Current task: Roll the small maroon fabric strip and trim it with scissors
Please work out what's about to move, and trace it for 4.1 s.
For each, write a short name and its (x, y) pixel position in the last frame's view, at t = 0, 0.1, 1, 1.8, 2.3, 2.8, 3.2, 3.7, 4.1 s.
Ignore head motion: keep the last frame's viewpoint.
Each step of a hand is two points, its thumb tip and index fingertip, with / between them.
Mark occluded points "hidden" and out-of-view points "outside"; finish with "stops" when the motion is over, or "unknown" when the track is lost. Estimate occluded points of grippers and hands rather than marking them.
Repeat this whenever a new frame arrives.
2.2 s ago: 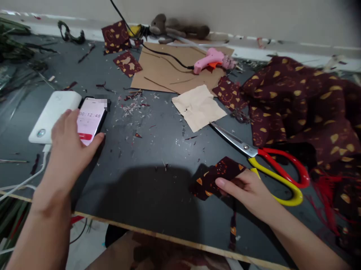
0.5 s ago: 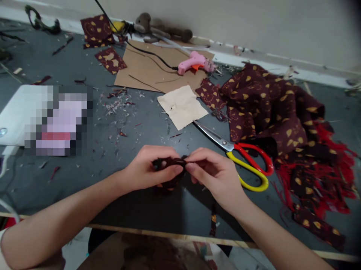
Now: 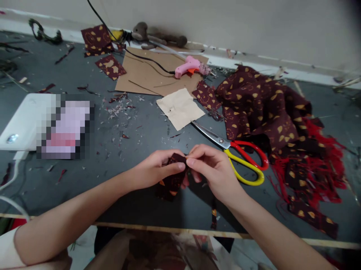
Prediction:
small maroon patterned fabric strip: (172, 176) (172, 167) (173, 164) (170, 165) (175, 174) (174, 174) (174, 174) (174, 175) (171, 173)
scissors with red and yellow handles: (232, 149) (232, 149) (231, 149) (274, 140) (277, 169) (249, 178) (246, 182) (244, 184) (237, 165)
left hand: (190, 165)/(186, 171) (186, 156)/(186, 164) (182, 156)/(185, 151) (178, 145)/(188, 152) (184, 159)/(195, 165) (186, 160)/(194, 164) (188, 168)/(195, 168) (189, 171)/(190, 182) (186, 165)/(191, 167)
right hand: (185, 158)/(191, 165) (194, 147)/(196, 154) (233, 150)/(232, 137) (271, 151)/(259, 133) (254, 173)/(252, 153) (235, 189)/(233, 167) (232, 196)/(229, 172) (229, 197)/(226, 172) (226, 172)/(226, 154)

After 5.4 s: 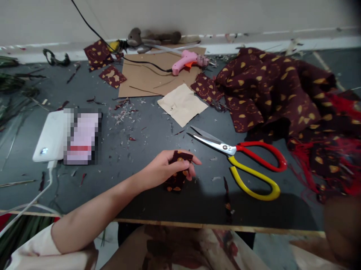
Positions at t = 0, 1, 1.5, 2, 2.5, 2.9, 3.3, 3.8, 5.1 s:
small maroon patterned fabric strip: (178, 170) (179, 171) (178, 170) (178, 170) (179, 170) (175, 167) (171, 163) stops
left hand: (193, 163)/(199, 166) (192, 163)/(199, 165) (192, 163)/(199, 165) (192, 162)/(199, 164) (192, 162)/(199, 164) (187, 153)/(195, 157) (183, 150)/(191, 153) (181, 156)/(184, 160) (182, 155)/(184, 166)

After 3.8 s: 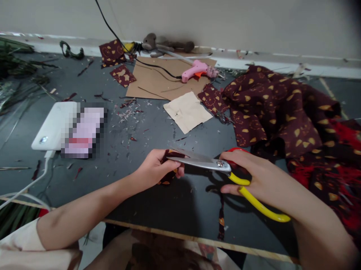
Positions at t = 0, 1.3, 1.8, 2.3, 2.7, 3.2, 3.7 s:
small maroon patterned fabric strip: (170, 167) (171, 169) (169, 170) (169, 171) (171, 175) stops
scissors with red and yellow handles: (231, 170) (233, 173) (233, 173) (233, 172) (229, 175) (225, 177) (224, 176)
left hand: (181, 163)/(183, 168) (182, 162)/(182, 173) (183, 161)/(184, 171) (184, 161)/(190, 168) (188, 167)/(187, 176) (193, 170)/(188, 184) (191, 169)/(195, 177)
right hand: (219, 187)/(218, 161) (222, 189)/(219, 165) (223, 186)/(221, 166) (223, 184)/(221, 165) (217, 193)/(217, 167) (213, 195)/(213, 169) (213, 188)/(213, 169)

